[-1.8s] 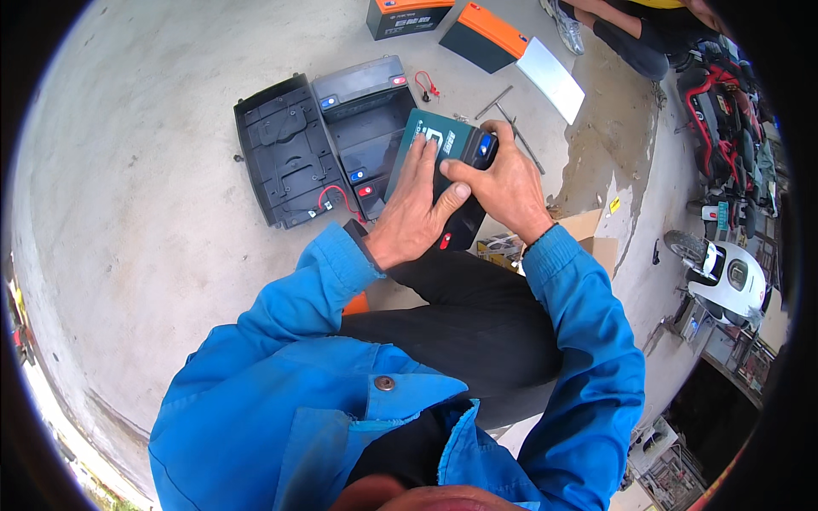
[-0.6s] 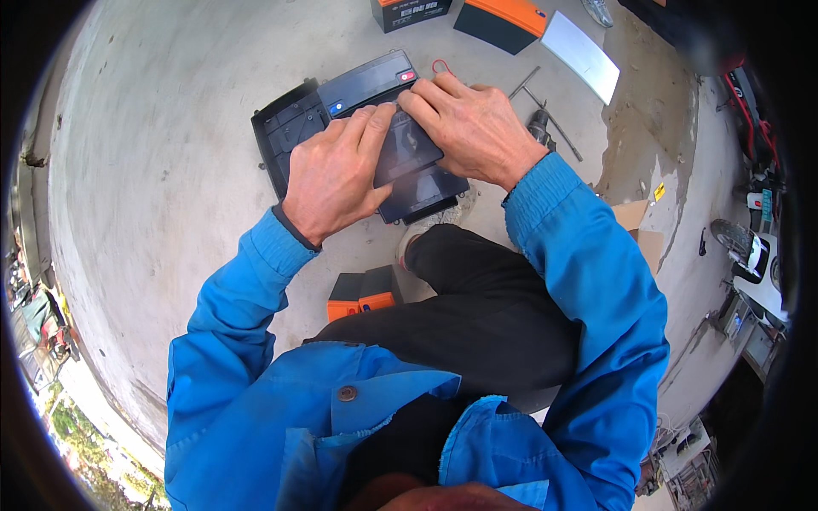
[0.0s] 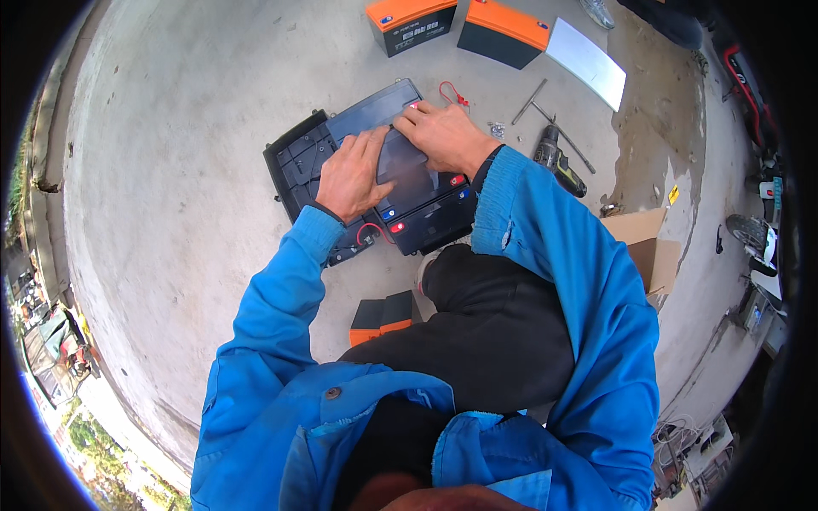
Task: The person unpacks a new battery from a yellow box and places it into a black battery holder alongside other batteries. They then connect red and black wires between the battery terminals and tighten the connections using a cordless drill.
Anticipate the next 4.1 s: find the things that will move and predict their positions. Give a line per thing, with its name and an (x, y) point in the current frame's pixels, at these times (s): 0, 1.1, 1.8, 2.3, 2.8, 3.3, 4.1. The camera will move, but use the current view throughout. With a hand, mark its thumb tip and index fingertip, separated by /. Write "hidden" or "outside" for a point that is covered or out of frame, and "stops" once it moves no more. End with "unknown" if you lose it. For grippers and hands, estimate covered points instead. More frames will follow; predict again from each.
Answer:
bunch of small silver screws: (496, 129) (496, 129) (496, 129) (496, 129) (498, 133) (500, 139) (504, 202)
yellow printed cardboard box: (642, 249) (642, 249) (633, 295) (668, 107) stops
left hand: (390, 182)/(384, 128) (442, 156)/(405, 113) (426, 149)/(395, 108) (419, 150)/(389, 109) (406, 156)/(387, 115) (411, 153)/(397, 115) (493, 200)/(490, 194)
right hand: (432, 152)/(404, 124) (541, 282)/(553, 269) (534, 303)/(545, 289) (609, 273)/(620, 262) (493, 135)/(494, 121) (503, 141)/(496, 132) (515, 192)/(506, 192)

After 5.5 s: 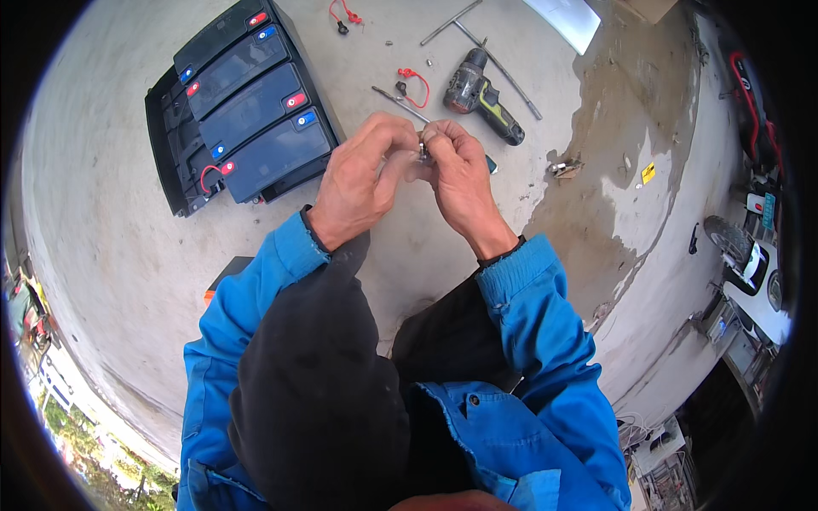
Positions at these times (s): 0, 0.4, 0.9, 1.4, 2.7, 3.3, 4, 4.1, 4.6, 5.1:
bunch of small silver screws: (422, 151) (411, 150) (399, 149) (389, 149) (389, 152) (393, 158) hidden hidden hidden (202, 236)
small clear plastic bag: hidden hidden hidden hidden (399, 153) (401, 162) (411, 164) (416, 176) (374, 129) (374, 129)
left hand: (406, 156)/(409, 148) (404, 141)/(408, 133) (409, 174)/(408, 162) (391, 122)/(411, 132) (389, 130)/(412, 134) (395, 138)/(415, 143) (306, 215)/(318, 222) (236, 250)/(245, 247) (196, 239)/(198, 233) (198, 245)/(195, 233)
right hand: (424, 134)/(414, 140) (424, 115)/(411, 113) (446, 98)/(436, 96) (402, 163)/(391, 133) (416, 153)/(412, 142) (418, 149)/(418, 141) (420, 144)/(416, 144) (426, 153)/(418, 155) (457, 169)/(451, 162) (440, 163)/(439, 142)

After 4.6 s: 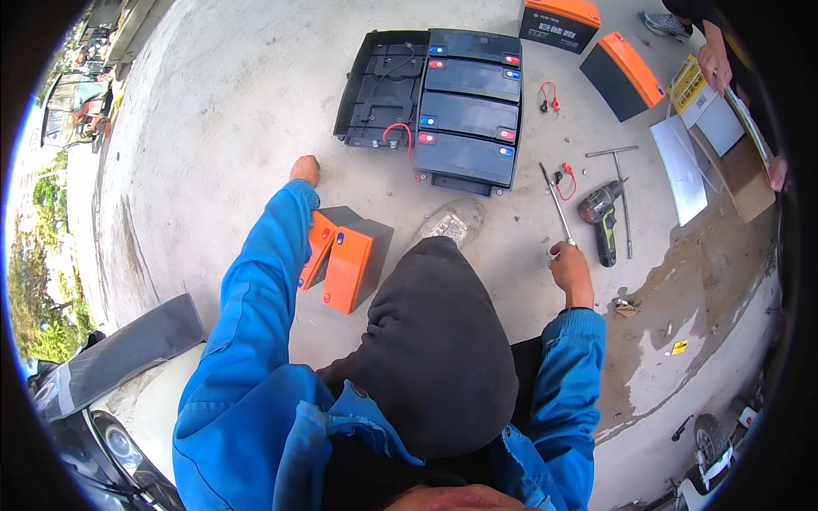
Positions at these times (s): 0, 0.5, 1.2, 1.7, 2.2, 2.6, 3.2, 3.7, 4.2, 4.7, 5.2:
red battery lead wire: (404, 128) (404, 128) (404, 128) (393, 134) (404, 127) (397, 120) (394, 118) (394, 118) (423, 145) (385, 114) (384, 114)
grey and green cordless drill: (601, 211) (601, 211) (601, 211) (601, 211) (601, 211) (601, 211) (601, 211) (601, 211) (601, 211) (612, 216) (552, 171)
left hand: (311, 168)/(315, 166) (312, 174)/(316, 163) (336, 156)/(342, 153) (394, 168)/(401, 164) (404, 138)/(408, 130) (428, 147)/(431, 136) (428, 146)/(431, 136) (430, 156)/(431, 147) (417, 145)/(425, 136) (419, 146)/(428, 137) (419, 142)/(424, 132)
right hand: (554, 260)/(553, 253) (548, 248)/(554, 233) (422, 200)/(435, 201) (399, 183)/(396, 183) (447, 146)/(444, 145) (446, 146)/(442, 148) (445, 147)/(439, 153) (442, 153)/(437, 157) (581, 198)/(601, 180) (604, 238)/(628, 215) (521, 214)/(531, 193)

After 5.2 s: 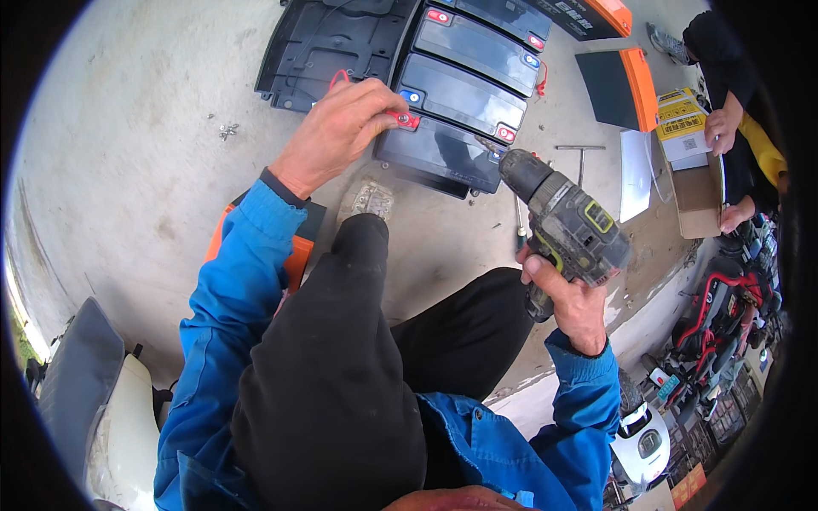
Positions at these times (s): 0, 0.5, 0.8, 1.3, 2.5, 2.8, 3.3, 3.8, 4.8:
red battery lead wire: (343, 74) (345, 73) (345, 74) (347, 73) (350, 72) (351, 72) (352, 73) (375, 102) (360, 68)
grey and green cordless drill: (569, 220) (503, 176) (499, 174) (497, 178) (492, 111) (492, 121) (485, 119) (480, 125) (478, 124)
left hand: (389, 122)/(400, 110) (398, 120)/(407, 112) (400, 121)/(407, 113) (401, 120)/(406, 110) (398, 113)/(406, 102) (398, 115)/(408, 103) (397, 119)/(404, 105) (367, 108)/(374, 87) (390, 110)/(395, 99)
right hand: (525, 262)/(534, 232) (473, 222)/(479, 197) (470, 225)/(484, 192) (469, 227)/(488, 193) (502, 175)/(521, 168) (502, 182)/(521, 176) (498, 181)/(525, 177) (495, 179)/(516, 168) (496, 178)/(513, 167)

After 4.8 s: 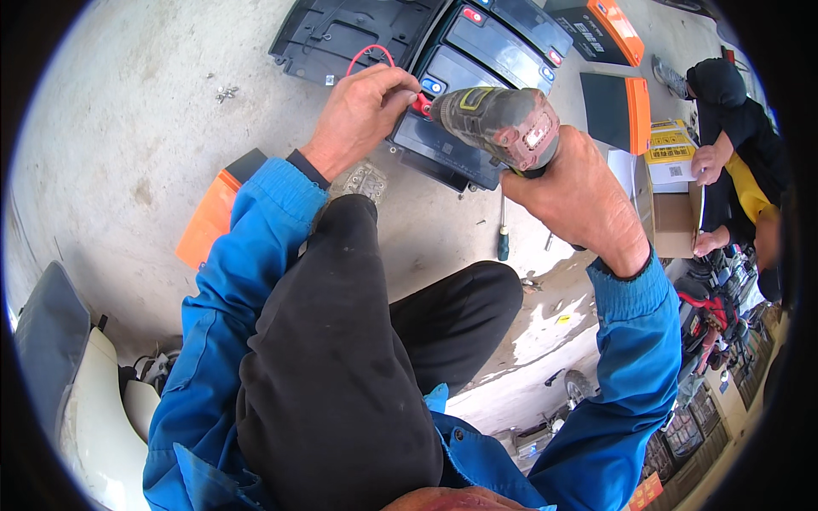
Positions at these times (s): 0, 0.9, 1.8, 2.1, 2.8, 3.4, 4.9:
grey and green cordless drill: (504, 124) (500, 123) (500, 122) (496, 129) (516, 125) (569, 236) (470, 230)
left hand: (406, 95)/(413, 86) (412, 102)/(419, 90) (415, 105)/(424, 91) (415, 105)/(424, 91) (415, 123)/(420, 92) (422, 106)/(412, 89) (412, 108)/(412, 96)
right hand: (510, 177)/(524, 169) (512, 172)/(524, 164) (512, 166)/(529, 159) (511, 167)/(525, 153) (547, 168)/(550, 137) (533, 236)/(552, 224) (495, 233)/(501, 228)

